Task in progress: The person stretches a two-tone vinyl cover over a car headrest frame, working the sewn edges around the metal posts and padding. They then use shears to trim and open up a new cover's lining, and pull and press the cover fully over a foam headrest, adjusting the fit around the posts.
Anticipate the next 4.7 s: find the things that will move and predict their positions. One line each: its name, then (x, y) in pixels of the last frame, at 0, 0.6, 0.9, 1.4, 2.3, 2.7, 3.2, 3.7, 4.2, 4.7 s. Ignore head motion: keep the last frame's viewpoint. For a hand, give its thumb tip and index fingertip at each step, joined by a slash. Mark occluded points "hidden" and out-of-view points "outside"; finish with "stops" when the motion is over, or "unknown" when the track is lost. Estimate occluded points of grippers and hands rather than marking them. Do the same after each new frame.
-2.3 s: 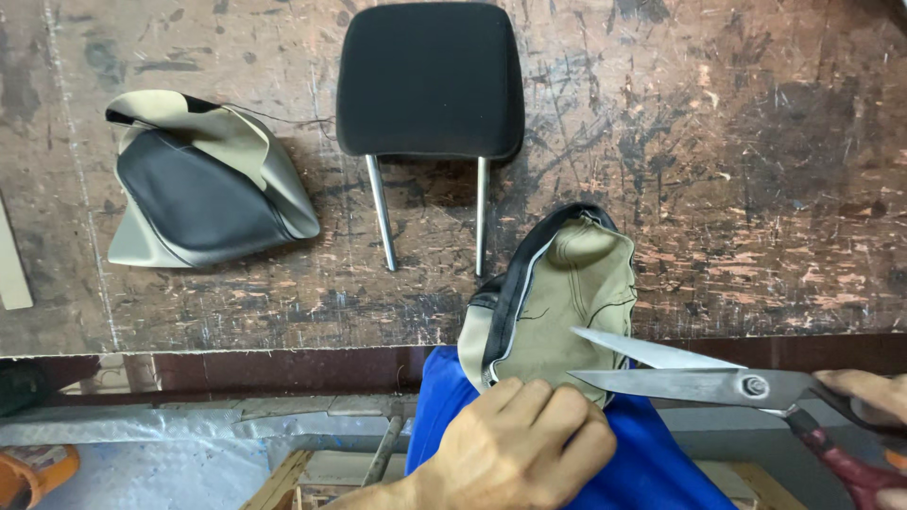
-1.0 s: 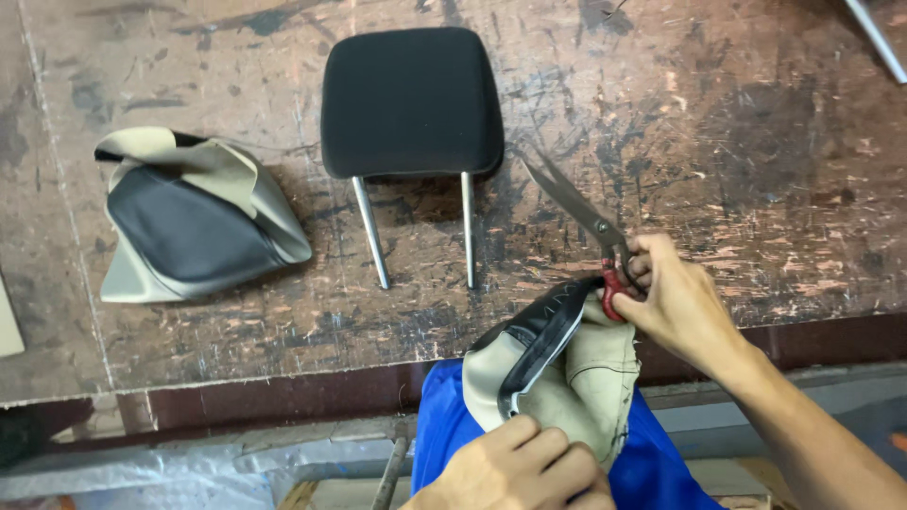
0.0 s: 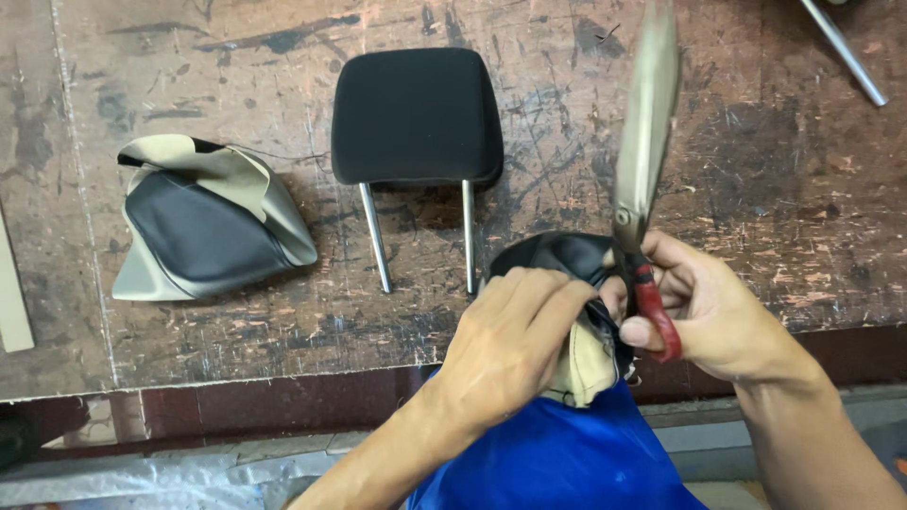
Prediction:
large shears with red handle: (628, 220) (778, 275) (754, 328) (734, 314) (704, 317) (720, 287) (732, 325) (662, 301) (643, 292) (639, 299)
two-tone vinyl cover with edge strip: (564, 312) (542, 305) (534, 307) (547, 325) (564, 332) (556, 324) (538, 311) (539, 262) stops
left hand: (566, 326)/(589, 289) (525, 279)/(532, 311) (516, 259)/(532, 289) (533, 273)/(545, 304) (550, 290)/(564, 311) (536, 272)/(552, 302) (501, 248)/(527, 267) (505, 266)/(516, 282) (517, 275)/(517, 280) (509, 267)/(516, 280)
right hand: (625, 333)/(612, 267) (735, 367)/(760, 277) (818, 406)/(804, 321) (798, 377)/(793, 281) (784, 375)/(766, 280) (776, 348)/(766, 272) (757, 391)/(773, 289) (705, 378)/(715, 292) (689, 369)/(692, 293) (665, 371)/(680, 293)

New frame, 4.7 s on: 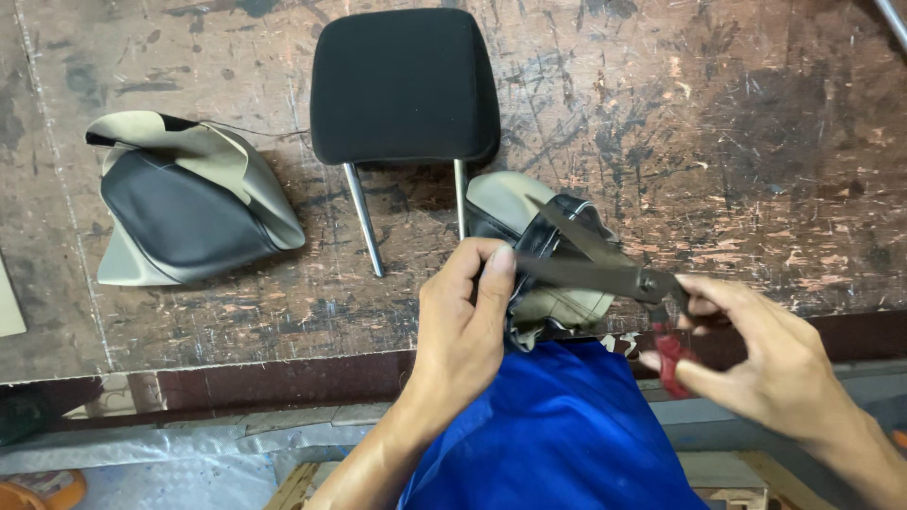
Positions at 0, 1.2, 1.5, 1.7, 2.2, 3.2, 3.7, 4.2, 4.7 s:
large shears with red handle: (645, 285) (580, 248) (642, 245) (600, 272) (697, 300) (752, 288) (728, 282) (751, 275) (766, 167)
two-tone vinyl cover with edge strip: (539, 255) (542, 249) (559, 233) (559, 233) (593, 241) (641, 311) (639, 303) (613, 285) (602, 293)
left hand: (505, 255)/(513, 267) (453, 230)/(483, 229) (507, 318)/(502, 320) (570, 332)/(570, 330) (539, 259)/(553, 289) (554, 263)/(588, 281) (565, 275)/(586, 284) (544, 241)/(576, 264) (539, 268)/(564, 285)
right hand: (669, 360)/(689, 279) (592, 303)/(606, 257) (618, 303)/(662, 255) (615, 319)/(648, 267) (684, 352)/(727, 284) (794, 338)/(813, 259) (782, 343)/(789, 257) (767, 342)/(792, 246) (739, 245)/(795, 202)

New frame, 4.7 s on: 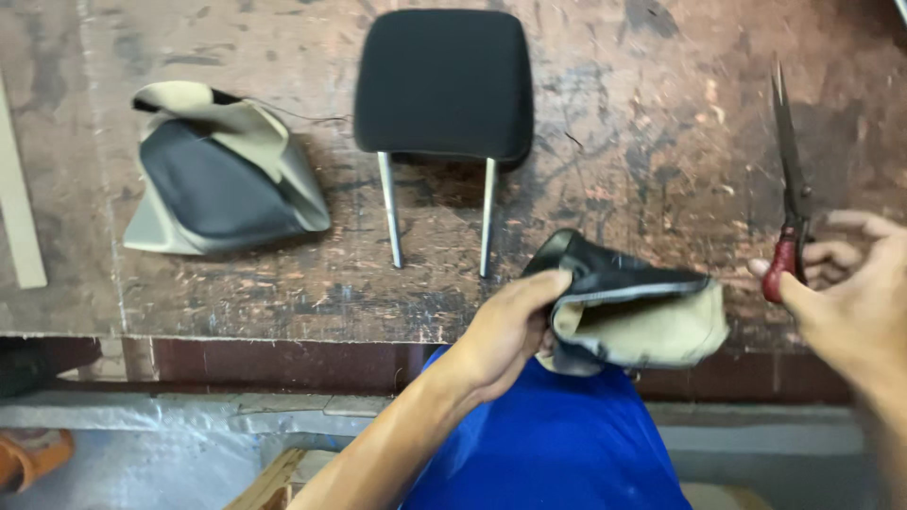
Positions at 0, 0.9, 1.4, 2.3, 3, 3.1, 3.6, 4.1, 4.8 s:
large shears with red handle: (794, 198) (788, 198) (525, 182) (314, 255) (289, 220) (290, 216) (571, 231) (494, 219) (428, 273)
two-tone vinyl cover with edge strip: (624, 305) (416, 287) (387, 268) stops
two-tone vinyl cover with open flaps: (224, 174) (224, 174) (231, 179) (220, 215) (225, 216) (222, 216) (238, 219) (309, 242) (263, 204)
left hand: (562, 274)/(585, 293) (350, 273)/(333, 239) (326, 132)/(261, 107) (280, 208)/(241, 164) (293, 222)/(256, 174) (288, 220)/(250, 173) (312, 267)/(305, 221) (247, 187)/(219, 161) (177, 232)/(145, 208)
right hand: (759, 273)/(819, 236) (760, 235)/(750, 220) (539, 256)/(523, 209) (320, 334)/(337, 255) (304, 299)/(313, 225) (307, 294)/(311, 226) (515, 294)/(543, 251) (456, 324)/(494, 251) (443, 363)/(446, 271)

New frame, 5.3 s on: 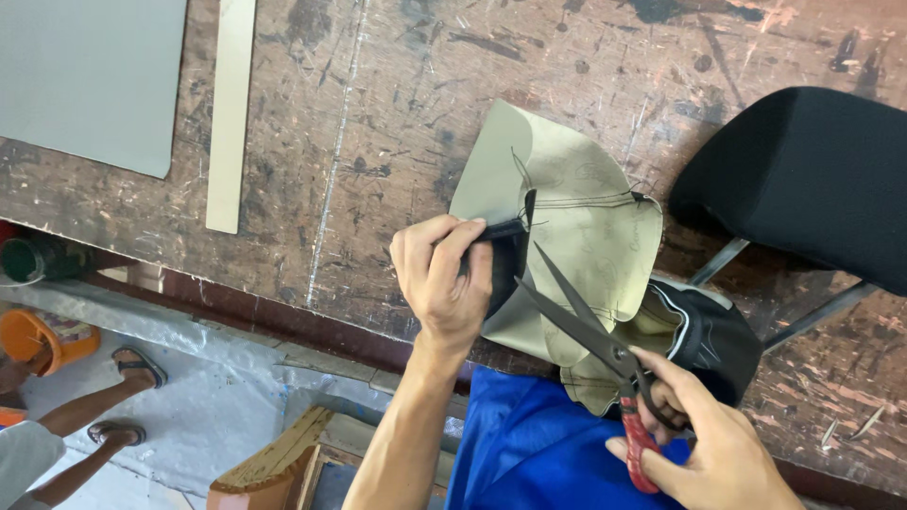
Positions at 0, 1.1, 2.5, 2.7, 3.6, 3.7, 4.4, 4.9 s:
large shears with red handle: (619, 356) (607, 330) (691, 296) (771, 336) (702, 347) (684, 351) (650, 303) (612, 281)
two-tone vinyl cover with open flaps: (553, 229) (554, 233) (545, 242) (488, 231) (466, 237) (465, 239) (454, 230) (452, 231)
left hand: (479, 235)/(478, 221) (491, 239)/(495, 226) (460, 237)/(446, 216) (455, 230)/(430, 204) (547, 228)/(548, 240) (542, 231)/(544, 242) (510, 249)/(506, 242) (517, 253)/(513, 243)
right hand: (629, 450)/(641, 352) (598, 420)/(622, 327) (654, 394)/(687, 321) (710, 421)/(753, 334) (678, 446)/(702, 357) (665, 443)/(689, 358) (702, 396)/(701, 296) (688, 355)/(664, 275)

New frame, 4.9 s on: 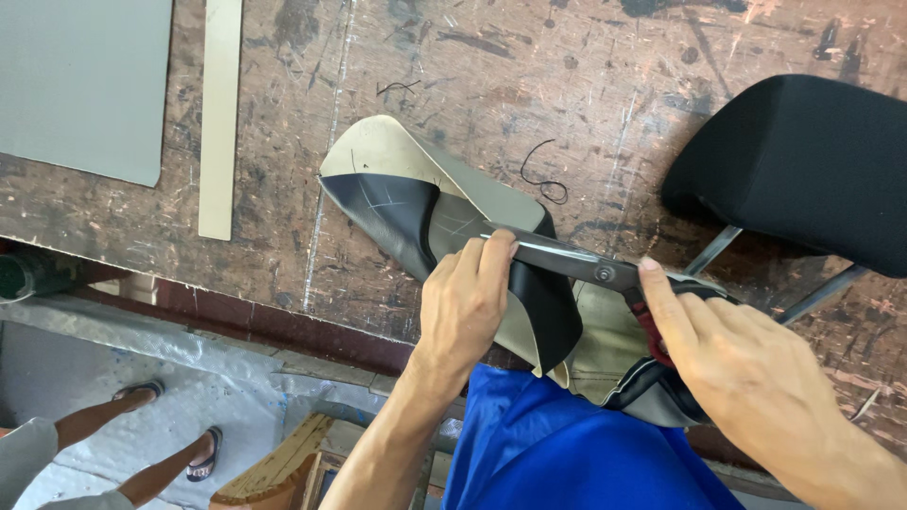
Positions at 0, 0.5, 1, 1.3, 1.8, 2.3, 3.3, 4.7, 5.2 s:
large shears with red handle: (607, 273) (678, 272) (702, 286) (701, 331) (646, 365) (623, 379) (603, 346) hidden outside
left hand: (511, 249)/(508, 239) (442, 261)/(436, 270) (512, 296)/(495, 275) (545, 267)/(551, 256) (539, 240)/(545, 256) (532, 229)/(525, 233) (524, 246)/(526, 237) (281, 306)/(262, 299) (548, 295)/(527, 220)
right hand: (684, 344)/(657, 266) (720, 362)/(728, 276) (728, 383)/(746, 299) (713, 432)/(723, 344) (670, 464)/(655, 386) (654, 474)/(629, 399) (631, 416)/(599, 359) (902, 400)/(852, 369) (832, 375)/(858, 389)

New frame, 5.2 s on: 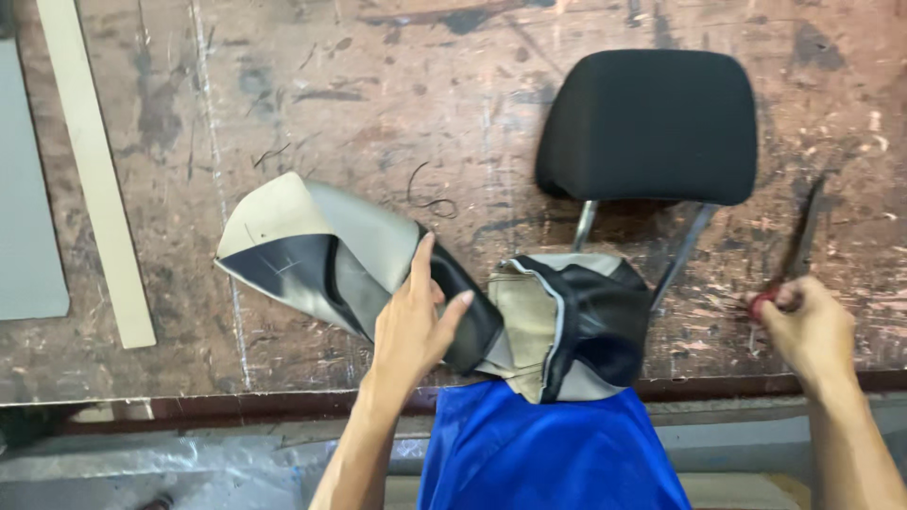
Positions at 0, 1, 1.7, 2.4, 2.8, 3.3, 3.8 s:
large shears with red handle: (794, 262) (824, 250) stops
two-tone vinyl cover with edge strip: (574, 326) (589, 354) (495, 214) (547, 252) (520, 227) (443, 265) (609, 284)
two-tone vinyl cover with open flaps: (354, 269) (289, 228) stops
black headrest with metal posts: (649, 127) (646, 125) (663, 151) stops
left hand: (464, 304)/(426, 241) (547, 374)/(548, 344) (393, 243)/(455, 174) (454, 255)/(418, 210) (393, 249)/(375, 223) (550, 262)/(551, 243) (631, 426)/(610, 307)
right hand: (755, 294)/(780, 300) (585, 225)/(586, 201) (610, 293)/(642, 256) (657, 226)/(643, 189) (633, 241)/(636, 198) (566, 316)/(555, 298) (607, 301)/(576, 275)

